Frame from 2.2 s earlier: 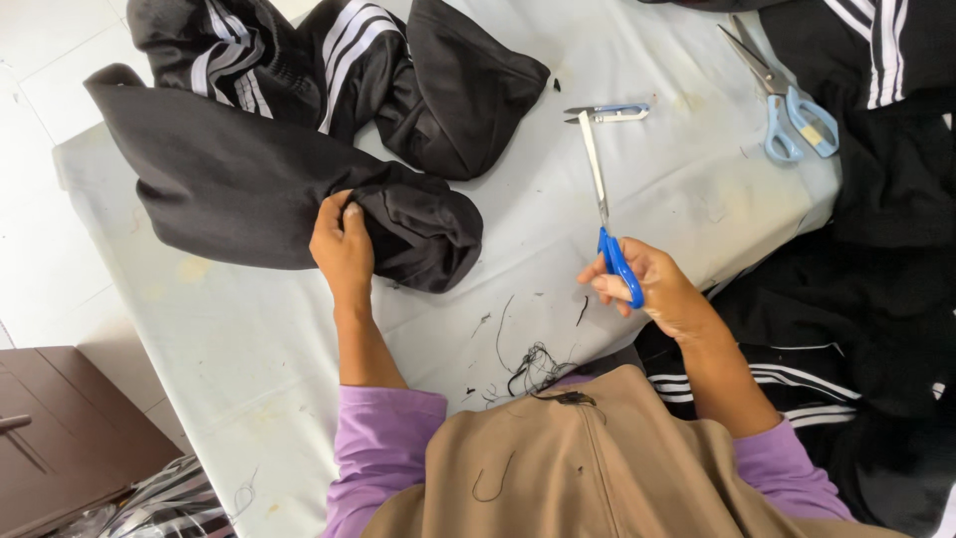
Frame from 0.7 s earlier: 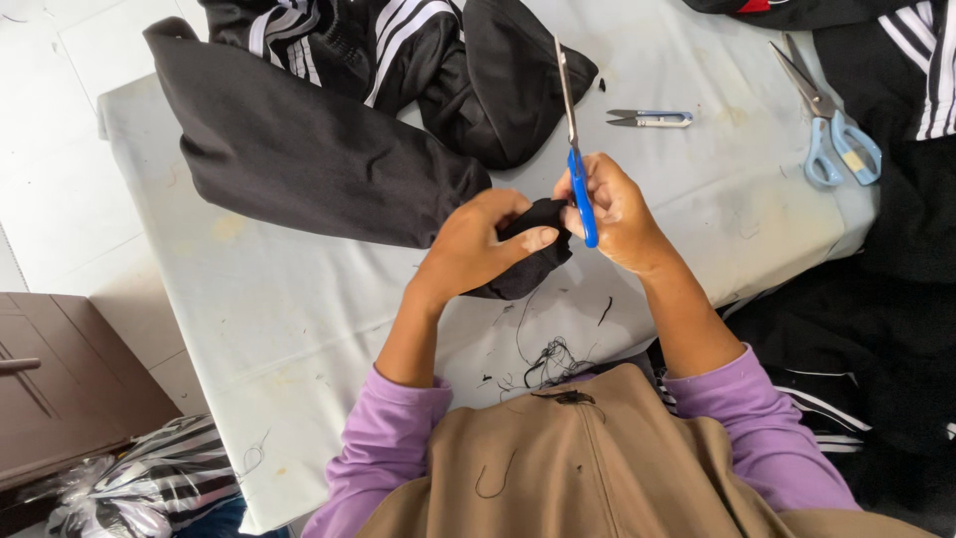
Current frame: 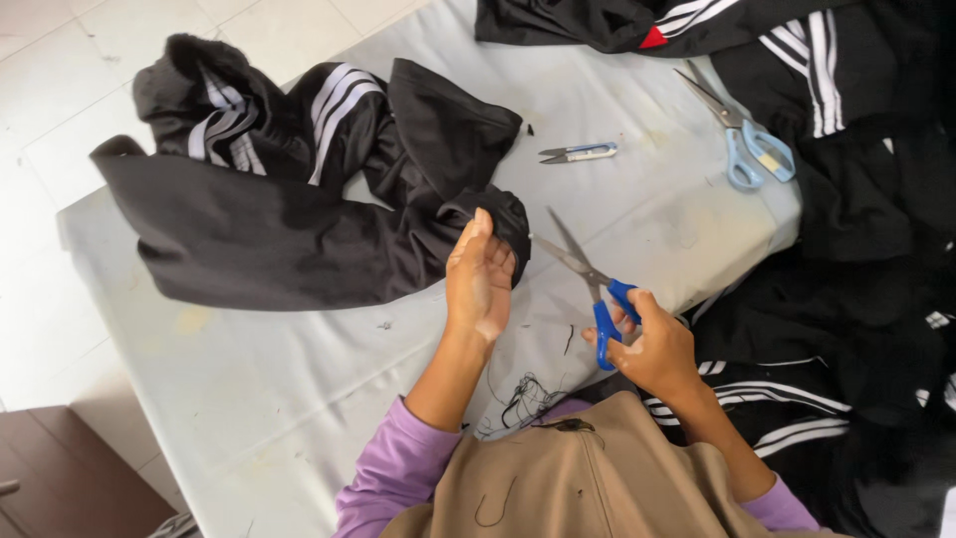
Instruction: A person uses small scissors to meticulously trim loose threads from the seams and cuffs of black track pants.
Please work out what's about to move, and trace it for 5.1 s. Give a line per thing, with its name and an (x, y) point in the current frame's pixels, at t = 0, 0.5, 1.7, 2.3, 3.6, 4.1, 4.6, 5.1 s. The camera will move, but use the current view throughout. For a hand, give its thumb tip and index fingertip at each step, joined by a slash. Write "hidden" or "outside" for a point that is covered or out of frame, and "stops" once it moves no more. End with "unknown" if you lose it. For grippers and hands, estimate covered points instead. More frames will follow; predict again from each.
black track pants with white stripes: (321, 194) (306, 193) (306, 195) (299, 214) (298, 209) (300, 188) (300, 188) (321, 184)
dark blue handled scissors: (596, 284) (582, 281) (572, 354) (661, 206) (675, 188) stops
small thread snips: (580, 152) (580, 152) (580, 152) (580, 152) (580, 152) (580, 152) (556, 181) (650, 183)
left hand: (485, 218)/(495, 220) (492, 238)/(505, 235) (432, 207)/(451, 211) (376, 225)/(390, 230) (391, 242)/(396, 213) (358, 267)/(344, 229) (237, 192)/(228, 173) (254, 121)/(242, 108)
right hand: (589, 328)/(616, 306) (598, 324)/(609, 313) (585, 412)/(584, 371) (667, 247)/(696, 218) (523, 243)/(511, 232) (534, 81)/(551, 28) (563, 189)/(570, 191) (645, 182)/(643, 172)

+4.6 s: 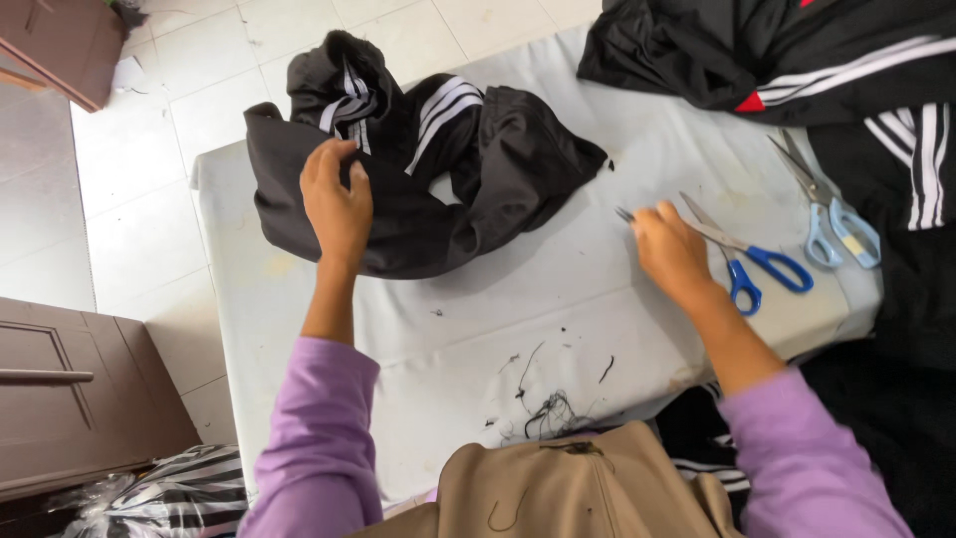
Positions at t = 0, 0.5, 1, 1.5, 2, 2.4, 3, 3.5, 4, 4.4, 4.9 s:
black track pants with white stripes: (411, 172) (417, 176) (445, 61) (542, 184) (531, 180) (535, 178) (528, 169) (545, 184) (538, 188) (534, 190) (530, 191)
small thread snips: (630, 218) (725, 237) (727, 242) (728, 248) (716, 246) (694, 283) (708, 238) (719, 206) (635, 263) (638, 265) (611, 252)
left hand: (355, 164)/(354, 147) (376, 112)/(369, 99) (434, 2)/outside (459, 225)/(465, 213) (339, 123)/(338, 123) (468, 164)/(469, 142) (472, 261)/(467, 233) (419, 213)/(400, 176) (461, 268)/(462, 228) (442, 274)/(427, 241) (446, 273)/(427, 239)
right hand: (635, 227)/(641, 231) (719, 237)/(719, 227) (525, 204)/(510, 149) (713, 252)/(702, 243) (682, 240)/(689, 229) (672, 285)/(676, 257) (592, 192)/(604, 188) (688, 197)/(705, 196) (616, 272)/(624, 242) (612, 269)/(630, 264) (599, 270)/(615, 237)

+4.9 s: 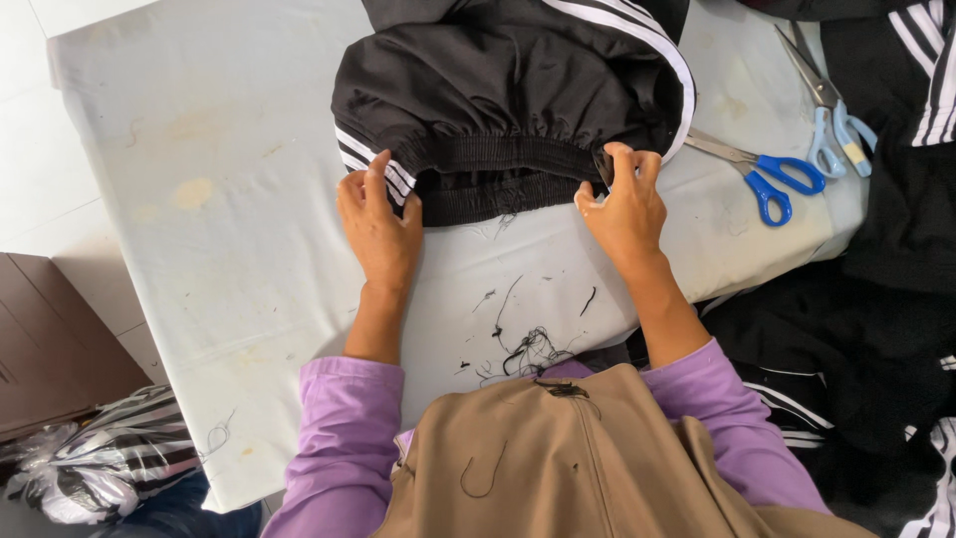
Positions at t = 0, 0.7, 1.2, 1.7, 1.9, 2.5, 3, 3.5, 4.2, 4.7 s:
black track pants with white stripes: (512, 93) (511, 105) (520, 110) (514, 115) (514, 113) (528, 98) (528, 104) (524, 105) (509, 81) (509, 93)
small thread snips: (605, 170) (687, 197) (707, 184) (681, 186) (672, 197) (707, 149) (685, 193) (580, 137) (633, 159) (614, 214)
left hand: (411, 197)/(386, 155) (359, 178)/(375, 178) (342, 178)/(371, 169) (377, 170)/(400, 166) (387, 172)/(390, 171) (398, 140)/(405, 157) (376, 207)/(364, 203) (519, 198)/(529, 204) (481, 164)/(518, 160) (505, 175)/(538, 187)
right hand: (586, 191)/(608, 153) (668, 180)/(671, 193) (691, 162)/(690, 199) (666, 170)/(667, 205) (649, 175)/(653, 206) (666, 134)/(673, 157) (661, 162)/(657, 167) (555, 135)/(548, 129) (589, 152)/(584, 160) (580, 215)/(577, 229)

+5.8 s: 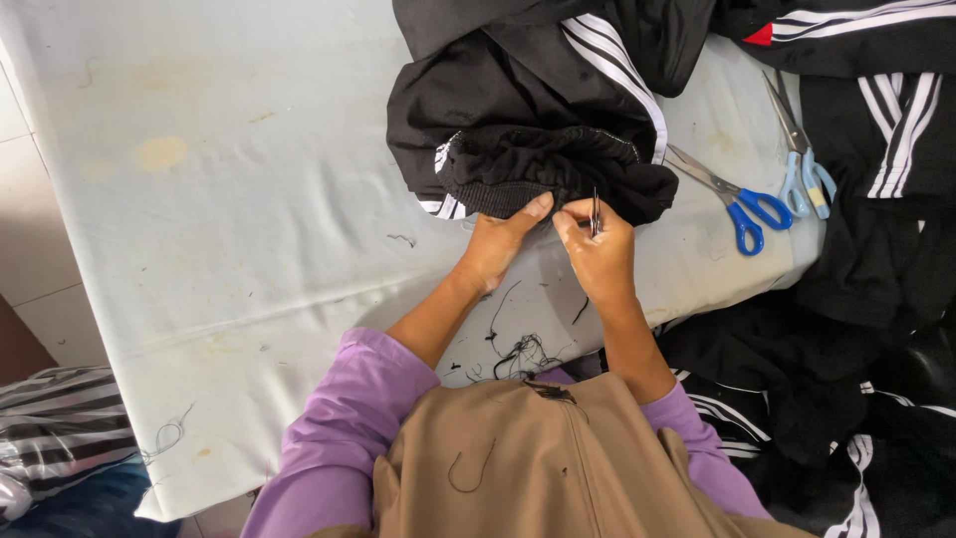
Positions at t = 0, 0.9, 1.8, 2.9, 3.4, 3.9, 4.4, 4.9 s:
small thread snips: (596, 215) (606, 205) (607, 235) (592, 227) (590, 225) (605, 220) (603, 223) (585, 293)
right hand: (561, 218)/(563, 213) (575, 219)/(575, 218) (599, 235)/(605, 204) (585, 227)/(586, 201) (584, 221)/(584, 196) (587, 216)/(595, 191) (577, 215)/(576, 222) (555, 298)/(555, 296)

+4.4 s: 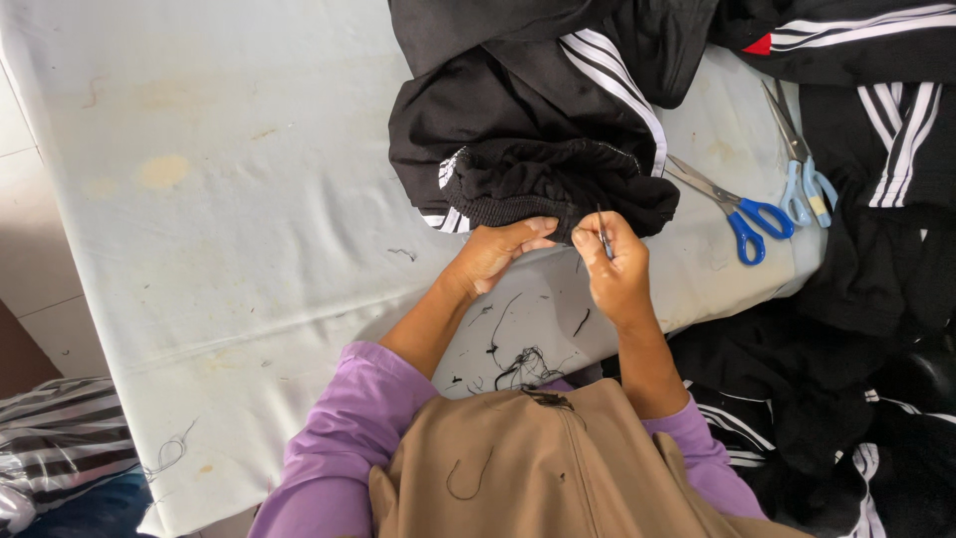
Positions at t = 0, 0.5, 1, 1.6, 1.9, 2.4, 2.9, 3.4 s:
small thread snips: (605, 236) (588, 306) (599, 244) (583, 230) (624, 217) (588, 288) (601, 248) (596, 243)
left hand: (541, 218)/(550, 215) (543, 215)/(550, 212) (538, 219)/(550, 216) (538, 220)/(547, 221) (545, 226)/(549, 227) (543, 226)/(545, 235) stops
right hand: (579, 228)/(578, 234) (558, 311)/(557, 309) (579, 227)/(576, 231) (558, 217)/(560, 198) (593, 218)/(584, 221) (561, 287)/(557, 284) (587, 247)/(596, 241) (581, 241)/(591, 237)

